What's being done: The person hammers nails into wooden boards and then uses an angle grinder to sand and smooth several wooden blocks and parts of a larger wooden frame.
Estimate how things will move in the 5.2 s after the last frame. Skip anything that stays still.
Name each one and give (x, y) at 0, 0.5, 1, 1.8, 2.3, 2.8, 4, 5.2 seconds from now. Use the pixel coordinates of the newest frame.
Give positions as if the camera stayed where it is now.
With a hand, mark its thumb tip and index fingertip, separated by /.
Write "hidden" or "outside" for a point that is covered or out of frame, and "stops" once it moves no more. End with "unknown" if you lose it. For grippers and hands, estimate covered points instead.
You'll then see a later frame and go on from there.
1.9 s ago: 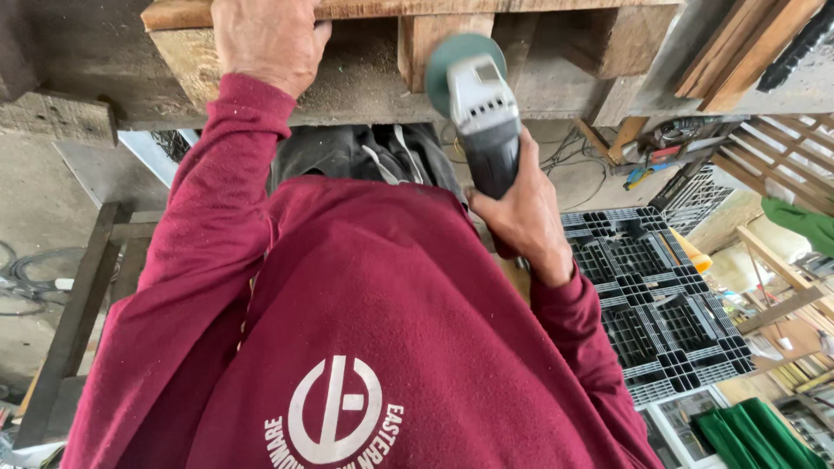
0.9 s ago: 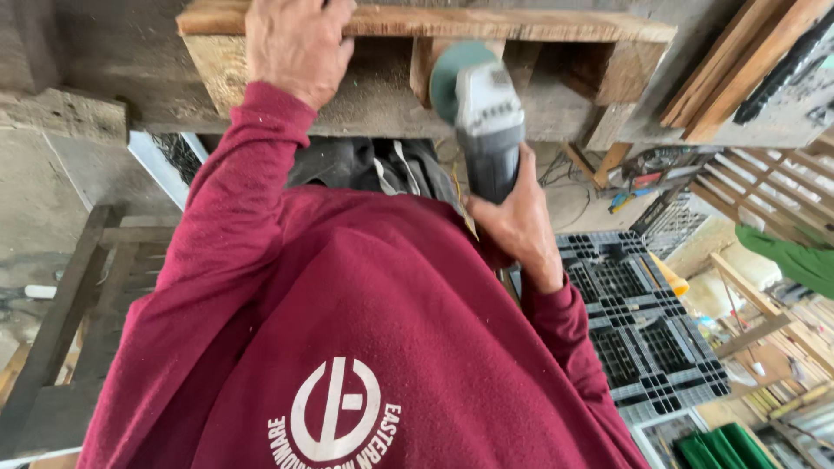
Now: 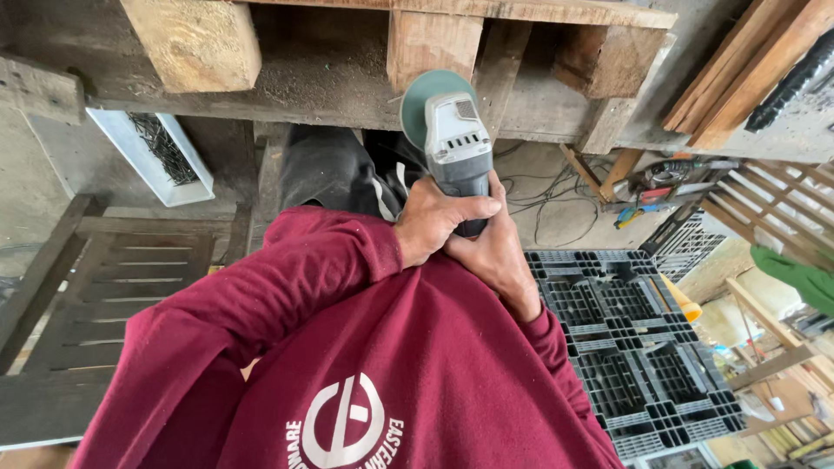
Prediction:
angle grinder with green disc: (459, 155) (469, 136) (454, 153) (467, 147) (478, 153) (485, 153) (380, 98) (142, 47)
left hand: (491, 204)/(490, 185) (501, 190)/(499, 179) (495, 197)/(491, 177) (506, 195)/(501, 184) (513, 195)/(509, 185) (518, 202)/(514, 191) (422, 158)/(420, 138) (201, 97)/(209, 84)
right hand: (438, 231)/(488, 160) (456, 245)/(497, 168) (454, 253)/(496, 168) (462, 256)/(499, 179) (471, 254)/(511, 176) (470, 258)/(511, 185) (378, 225)/(428, 134) (204, 194)/(234, 79)

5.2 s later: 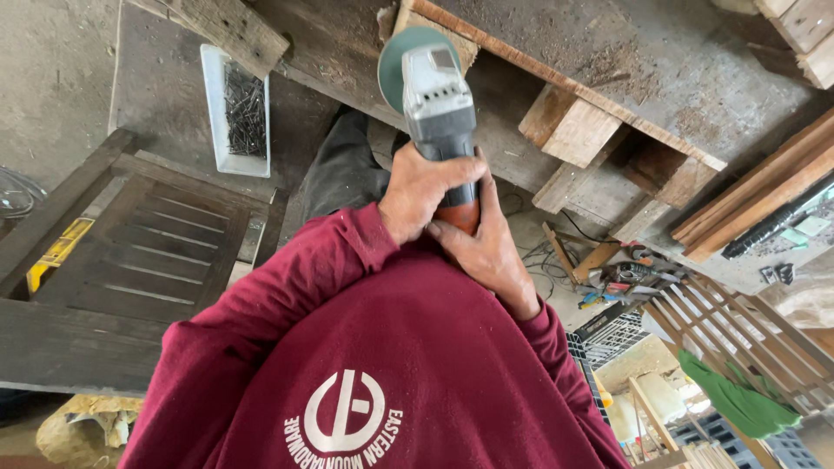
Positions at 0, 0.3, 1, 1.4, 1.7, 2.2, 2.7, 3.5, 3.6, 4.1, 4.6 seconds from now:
angle grinder with green disc: (440, 116) (445, 113) (448, 106) (440, 109) (450, 107) (463, 110) (471, 109) (441, 121) (446, 126) (438, 126) (450, 140)
left hand: (477, 168)/(473, 157) (479, 166)/(474, 152) (482, 160)/(479, 149) (477, 158)/(473, 147) (486, 160)/(482, 147) (495, 166)/(489, 153) (497, 169)/(493, 155) (477, 171)/(477, 159) (479, 176)/(479, 162) (471, 176)/(473, 167) (484, 187)/(482, 171)
right hand: (433, 229)/(480, 155) (433, 226)/(477, 156) (430, 217)/(479, 145) (427, 214)/(475, 141) (433, 212)/(482, 141) (440, 217)/(488, 153) (444, 220)/(488, 160) (437, 224)/(485, 154) (435, 225)/(482, 152) (432, 228)/(480, 159) (439, 235)/(489, 166)

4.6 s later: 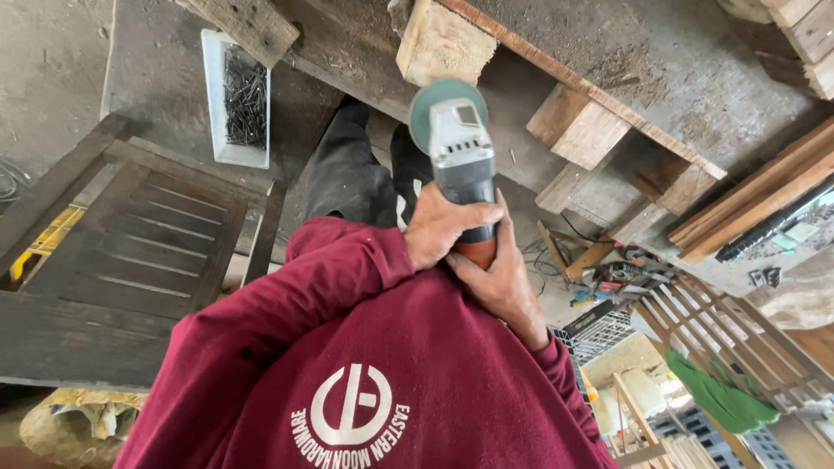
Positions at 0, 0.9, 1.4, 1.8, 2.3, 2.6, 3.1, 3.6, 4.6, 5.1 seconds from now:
angle grinder with green disc: (463, 163) (466, 148) (473, 159) (438, 143) (471, 160) (456, 127) (480, 128) (501, 101) (566, 137) (612, 165)
left hand: (495, 211)/(493, 195) (498, 194)/(493, 180) (504, 206)/(498, 191) (476, 188)/(474, 175) (502, 208)/(498, 191) (491, 177)/(489, 165) (511, 178)/(508, 163) (528, 160)/(525, 149) (585, 185)/(577, 173) (629, 212)/(618, 202)
right hand: (449, 254)/(498, 187) (453, 243)/(499, 178) (456, 250)/(503, 188) (443, 240)/(488, 166) (456, 253)/(509, 187) (449, 230)/(501, 159) (463, 231)/(517, 162) (477, 215)/(534, 146) (535, 230)/(592, 173) (576, 248)/(630, 200)

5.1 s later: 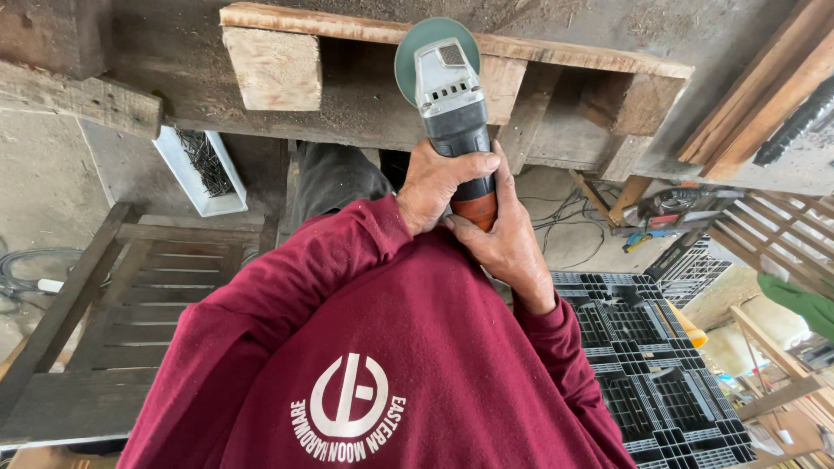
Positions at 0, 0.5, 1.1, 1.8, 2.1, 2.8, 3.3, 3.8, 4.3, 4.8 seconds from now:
angle grinder with green disc: (453, 112) (574, 121) (650, 205) (686, 213) (707, 204) (708, 188) (718, 183) (718, 179) (733, 183) (726, 204)
left hand: (489, 160)/(486, 150) (602, 172)/(595, 161) (667, 256)/(657, 235) (690, 261)/(680, 238) (714, 249)/(701, 236) (722, 229)/(709, 218) (733, 227)/(717, 217) (737, 223)/(723, 216) (753, 225)/(736, 214) (748, 245)/(731, 234)
right hand: (448, 220)/(502, 142) (542, 221)/(604, 157) (586, 279)/(641, 229) (630, 275)/(667, 236) (663, 273)/(706, 235) (665, 253)/(711, 218) (675, 253)/(712, 218) (686, 253)/(727, 208) (702, 258)/(742, 208) (692, 272)/(732, 230)

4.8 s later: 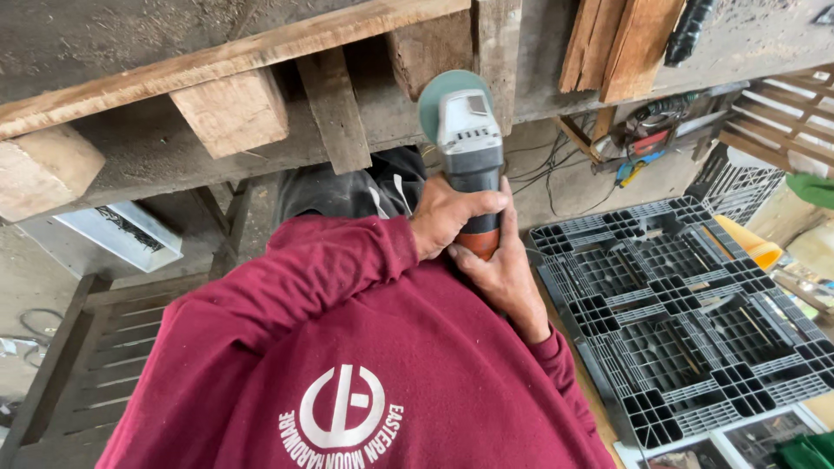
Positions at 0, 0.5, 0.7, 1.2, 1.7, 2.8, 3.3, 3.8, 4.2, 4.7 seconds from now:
angle grinder with green disc: (472, 151) (481, 143) (476, 118) (486, 106) (474, 114) (471, 145) (446, 166) (457, 170) (488, 144) (432, 115)
left hand: (500, 197)/(499, 183) (508, 191)/(506, 181) (505, 169)/(505, 159) (516, 157)/(512, 148) (506, 162)/(502, 150) (498, 194)/(491, 177) (473, 211)/(463, 185) (477, 219)/(476, 200) (506, 197)/(506, 184) (462, 168)/(465, 148)
right hand: (454, 246)/(508, 176) (457, 241)/(512, 172) (458, 227)/(509, 154) (467, 217)/(520, 144) (459, 222)/(510, 145) (449, 240)/(494, 172) (426, 253)/(468, 187) (427, 257)/(477, 196) (457, 241)/(515, 177) (418, 224)/(468, 152)

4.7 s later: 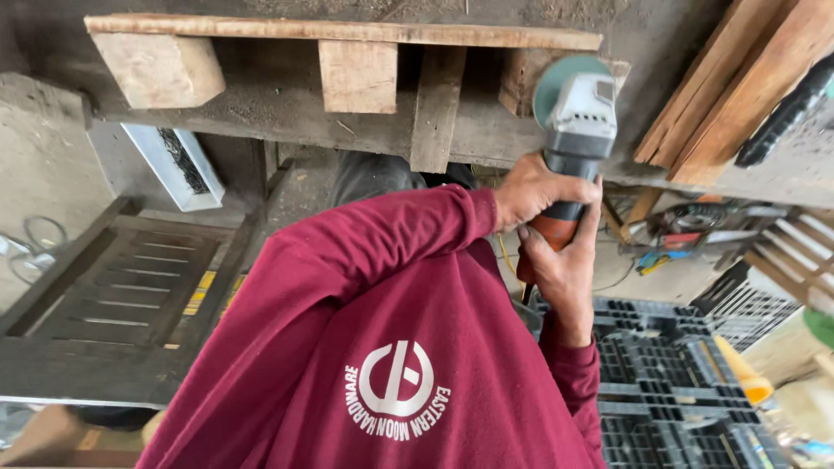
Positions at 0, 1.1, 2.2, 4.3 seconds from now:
angle grinder with green disc: (577, 137) (410, 115) (392, 140) (475, 71)
wooden board with three blocks: (356, 53) (356, 53) (356, 53) outside
left hand: (589, 192)/(591, 177) (442, 162)/(442, 150) (423, 182)/(425, 167) outside
right hand: (522, 229)/(593, 181) (404, 224)/(453, 150) (399, 234)/(439, 157) (428, 125)/(471, 80)

